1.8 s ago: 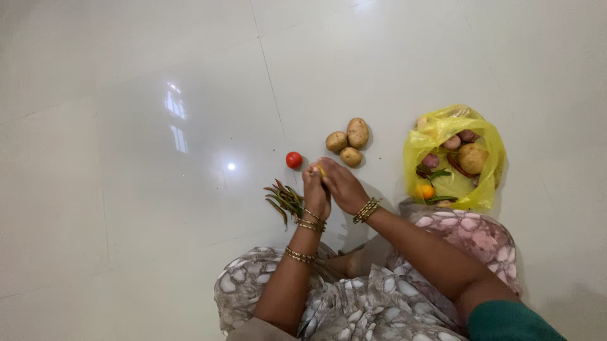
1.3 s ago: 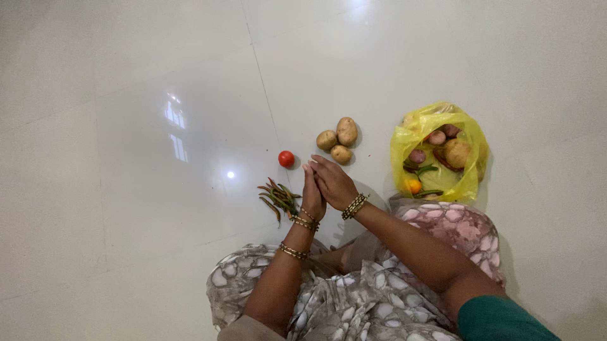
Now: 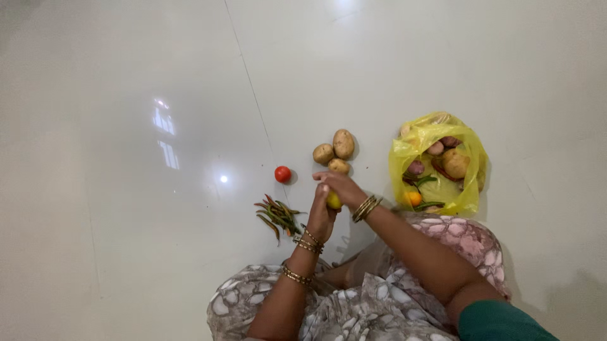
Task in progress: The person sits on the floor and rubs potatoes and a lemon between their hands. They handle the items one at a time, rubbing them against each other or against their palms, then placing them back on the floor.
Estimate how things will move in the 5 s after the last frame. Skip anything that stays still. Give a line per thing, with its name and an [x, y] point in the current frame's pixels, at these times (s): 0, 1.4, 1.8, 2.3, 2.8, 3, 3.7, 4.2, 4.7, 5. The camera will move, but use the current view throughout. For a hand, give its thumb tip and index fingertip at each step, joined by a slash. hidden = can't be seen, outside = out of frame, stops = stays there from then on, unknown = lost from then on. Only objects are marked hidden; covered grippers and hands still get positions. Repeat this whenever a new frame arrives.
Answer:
yellow lemon: [333, 199] [321, 183] [302, 178] [328, 190] [311, 176] [298, 177] [328, 183] [305, 171] [332, 181] [308, 176]
left hand: [323, 186]/[333, 185] [319, 180]/[316, 171] [295, 177]/[298, 169] [322, 182]/[330, 177] [303, 175]/[309, 176] [288, 176]/[295, 174] [334, 183]/[327, 174] [298, 173]/[309, 167] [335, 183]/[332, 171] [303, 174]/[306, 167]
right hand: [326, 178]/[316, 180] [321, 196]/[309, 170] [311, 196]/[302, 176] [328, 170]/[323, 160] [315, 179]/[310, 163] [308, 195]/[300, 177] [329, 162]/[322, 156] [310, 192]/[308, 168] [335, 157]/[326, 154] [312, 189]/[313, 165]

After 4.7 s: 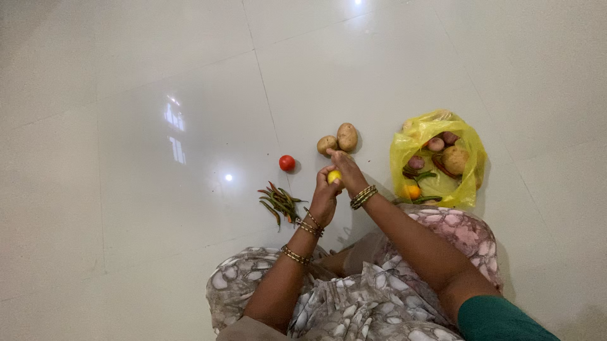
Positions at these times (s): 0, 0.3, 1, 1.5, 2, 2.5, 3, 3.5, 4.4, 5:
yellow lemon: [334, 177] [310, 170] [345, 186] [311, 175] [325, 181] [309, 167] [312, 170] [314, 172] [321, 177] [325, 180]
left hand: [337, 179]/[334, 167] [305, 169]/[309, 162] [344, 185]/[348, 174] [299, 166]/[306, 166] [315, 168]/[325, 170] [301, 166]/[305, 162] [315, 170]/[335, 169] [308, 171]/[311, 165] [306, 171]/[318, 167] [322, 175]/[320, 170]
right hand: [338, 153]/[329, 150] [314, 183]/[316, 160] [350, 146]/[341, 147] [315, 184]/[310, 166] [320, 194]/[314, 162] [318, 190]/[311, 164] [324, 170]/[317, 159] [317, 181]/[318, 163] [319, 189]/[312, 170] [325, 171]/[319, 163]

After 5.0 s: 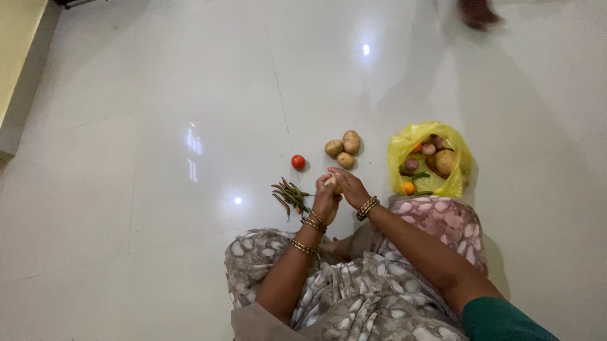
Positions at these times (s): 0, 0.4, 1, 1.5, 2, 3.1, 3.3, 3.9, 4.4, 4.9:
yellow lemon: [336, 186] [353, 186] [342, 177] [350, 184] [333, 174] [313, 166] [317, 166] [327, 169] [341, 179] [313, 164]
left hand: [332, 180]/[331, 176] [352, 172]/[350, 173] [337, 168]/[341, 168] [345, 171]/[350, 169] [324, 165]/[329, 162] [306, 165]/[309, 162] [331, 173]/[336, 172] [319, 167]/[327, 169] [342, 174]/[346, 171] [306, 164]/[312, 161]
right hand: [336, 176]/[330, 168] [347, 197]/[347, 174] [344, 186]/[342, 167] [346, 195]/[340, 165] [337, 183]/[332, 162] [318, 184]/[317, 165] [327, 177]/[328, 160] [329, 171]/[326, 159] [340, 159]/[333, 155] [320, 184]/[315, 163]

